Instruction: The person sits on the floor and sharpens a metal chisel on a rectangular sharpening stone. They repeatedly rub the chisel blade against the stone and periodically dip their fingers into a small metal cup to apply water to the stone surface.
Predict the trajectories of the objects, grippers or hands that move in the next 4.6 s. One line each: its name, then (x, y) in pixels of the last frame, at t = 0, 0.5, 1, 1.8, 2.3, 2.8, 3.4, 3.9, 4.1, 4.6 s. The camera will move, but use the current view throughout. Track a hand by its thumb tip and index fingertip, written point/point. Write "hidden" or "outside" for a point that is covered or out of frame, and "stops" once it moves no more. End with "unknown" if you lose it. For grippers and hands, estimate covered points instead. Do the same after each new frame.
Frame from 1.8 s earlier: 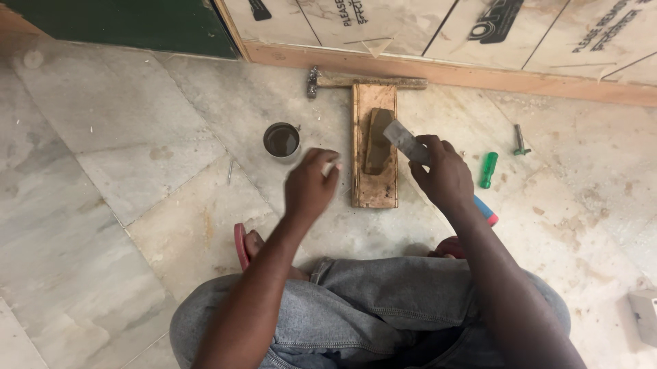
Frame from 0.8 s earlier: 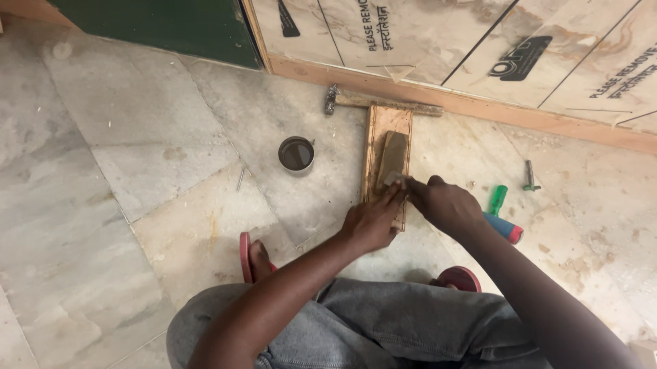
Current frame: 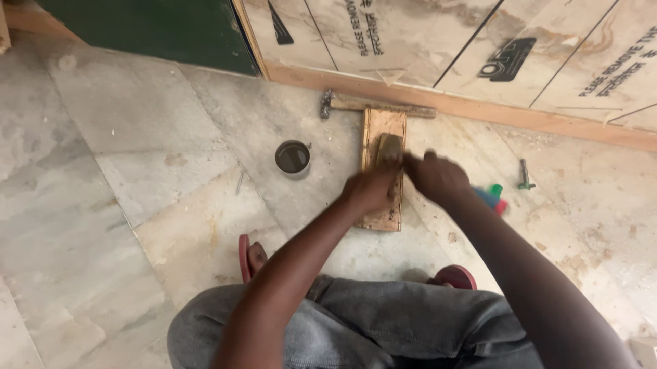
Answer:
chisel with blue and red handle: (448, 183) (446, 187) (445, 192) (445, 194) (444, 197) (441, 198) (434, 179) (436, 181) (439, 203) (441, 198)
left hand: (390, 197)/(399, 159) (388, 195)/(400, 165) (390, 203)/(401, 167) (388, 204)/(400, 163) (394, 198)/(401, 161) (387, 206)/(400, 174) (392, 186)/(393, 146) (386, 190)/(390, 154) (383, 214)/(395, 173) (390, 206)/(392, 166)
right hand: (406, 168)/(404, 160) (405, 175)/(403, 165) (408, 178)/(404, 168) (409, 179)/(405, 168) (410, 183)/(405, 169) (404, 182)/(401, 169) (400, 164)/(398, 152) (401, 166)/(401, 152) (403, 186)/(397, 175) (405, 180)/(400, 167)

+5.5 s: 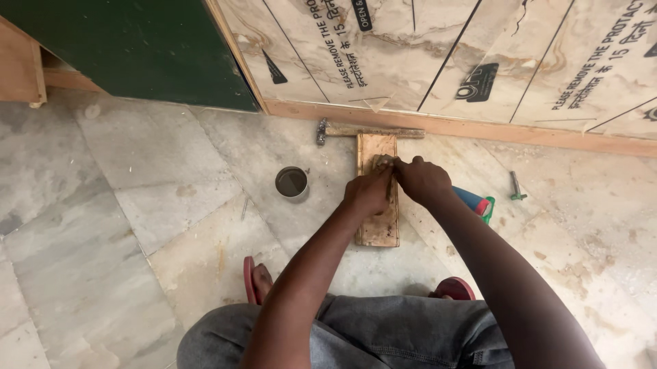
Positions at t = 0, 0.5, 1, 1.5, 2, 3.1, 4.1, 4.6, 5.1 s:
chisel with blue and red handle: (434, 184) (435, 189) (437, 194) (434, 201) (434, 205) (431, 186) (438, 206) (440, 206) (440, 212)
left hand: (384, 197)/(389, 162) (386, 201)/(393, 165) (389, 204)/(397, 164) (385, 215)/(391, 176) (380, 226)/(382, 185) (383, 206)/(382, 169) (378, 224)/(392, 185) (379, 225)/(394, 184) (378, 224)/(392, 190)
right hand: (395, 175)/(396, 162) (400, 179)/(399, 168) (401, 180)/(402, 168) (403, 188)/(400, 175) (399, 194)/(392, 181) (397, 181)/(392, 169) (403, 199)/(397, 188) (407, 197)/(396, 183) (402, 204)/(396, 194)

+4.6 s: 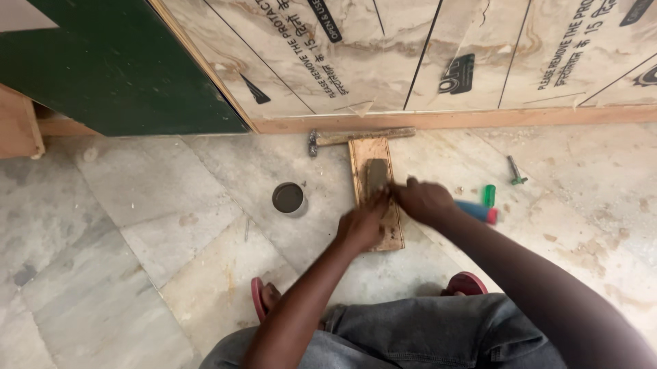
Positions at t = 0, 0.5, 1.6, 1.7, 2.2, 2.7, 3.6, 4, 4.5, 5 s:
chisel with blue and red handle: (437, 202) (438, 208) (394, 227) (394, 226) (397, 227) (406, 230) (396, 229) (398, 229) (404, 230) (403, 238)
left hand: (379, 227)/(389, 185) (378, 227)/(388, 192) (375, 217)/(371, 219) (374, 218)/(370, 221) (363, 210)/(364, 223) (362, 208)/(356, 222) (362, 214)/(370, 224) (366, 213)/(365, 227) (369, 209)/(357, 228) (340, 208)/(365, 228)
right hand: (403, 196)/(391, 183) (400, 204)/(393, 194) (393, 212)/(386, 218) (388, 221)/(387, 218) (386, 226)/(391, 219) (381, 232)/(386, 221) (394, 231)/(392, 223) (392, 233)/(393, 228) (387, 234)/(393, 222) (390, 238)/(392, 236)

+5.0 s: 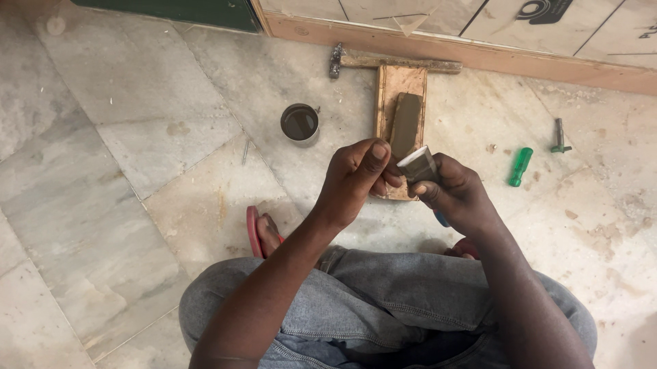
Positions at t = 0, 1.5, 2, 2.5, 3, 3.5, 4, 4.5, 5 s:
chisel with blue and red handle: (430, 188) (440, 179) (383, 113) (355, 91) (384, 133) (483, 166) (486, 163) (471, 171) (483, 160)
left hand: (376, 147)/(394, 173) (363, 189)/(353, 180) (360, 174)/(344, 161) (374, 169)/(362, 153) (372, 169)/(360, 153) (377, 167)/(364, 148) (375, 163)/(364, 145) (396, 174)/(396, 143) (409, 190)/(413, 138)
right hand: (417, 186)/(416, 183) (423, 160)/(419, 156) (333, 126)/(320, 105) (318, 118)/(312, 108) (358, 137)/(353, 98) (440, 153)/(440, 124) (454, 141)/(445, 118) (430, 154)/(432, 126) (427, 146)/(419, 133)

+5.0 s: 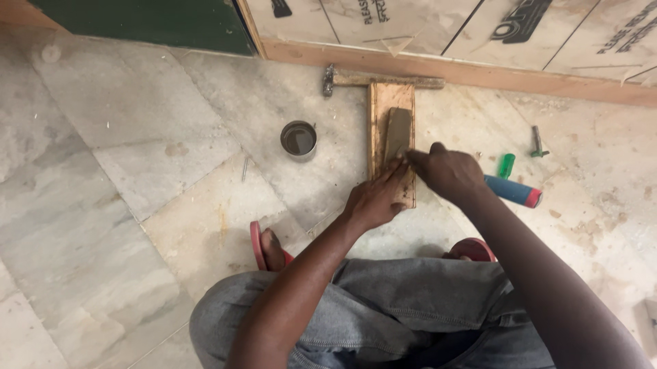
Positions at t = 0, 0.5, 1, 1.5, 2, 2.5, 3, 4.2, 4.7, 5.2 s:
chisel with blue and red handle: (469, 176) (467, 158) (465, 156) (460, 162) (461, 159) (460, 163) (460, 167) (463, 170) (460, 169) (461, 163)
left hand: (403, 209)/(403, 159) (395, 185)/(401, 133) (394, 184)/(400, 140) (395, 184)/(396, 142) (397, 183)/(405, 137) (387, 184)/(396, 142) (389, 188)/(397, 150) (385, 191)/(398, 148) (388, 190)/(404, 153) (389, 182)/(404, 137)
right hand: (417, 166)/(408, 154) (414, 144)/(408, 136) (411, 145)/(404, 133) (410, 148)/(404, 135) (410, 143)/(402, 135) (408, 148)/(399, 136) (408, 152)/(399, 141) (414, 155)/(405, 140) (412, 158)/(403, 142) (412, 151)/(404, 132)

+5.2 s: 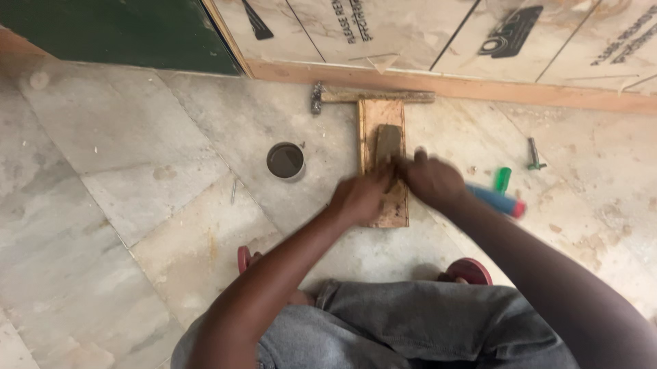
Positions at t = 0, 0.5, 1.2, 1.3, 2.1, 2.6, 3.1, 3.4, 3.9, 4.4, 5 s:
chisel with blue and red handle: (455, 184) (454, 183) (452, 165) (456, 197) (451, 156) (449, 152) (449, 156) (455, 204) (458, 201) (455, 202) (452, 172)
left hand: (383, 203)/(397, 158) (382, 205)/(394, 154) (390, 184)/(395, 142) (384, 222)/(401, 188) (391, 179)/(393, 133) (388, 174)/(388, 132) (392, 174)/(393, 134) (377, 225)/(391, 184) (382, 220)/(391, 179) (388, 217)/(401, 179) (389, 193)/(394, 148)
right hand: (405, 172)/(397, 153) (405, 171)/(396, 153) (402, 148)/(398, 138) (406, 183)/(395, 168) (401, 143)/(396, 128) (399, 140)/(393, 123) (402, 142)/(395, 125) (405, 191)/(392, 171) (408, 186)/(396, 170) (405, 188)/(396, 171) (404, 161)/(397, 144)

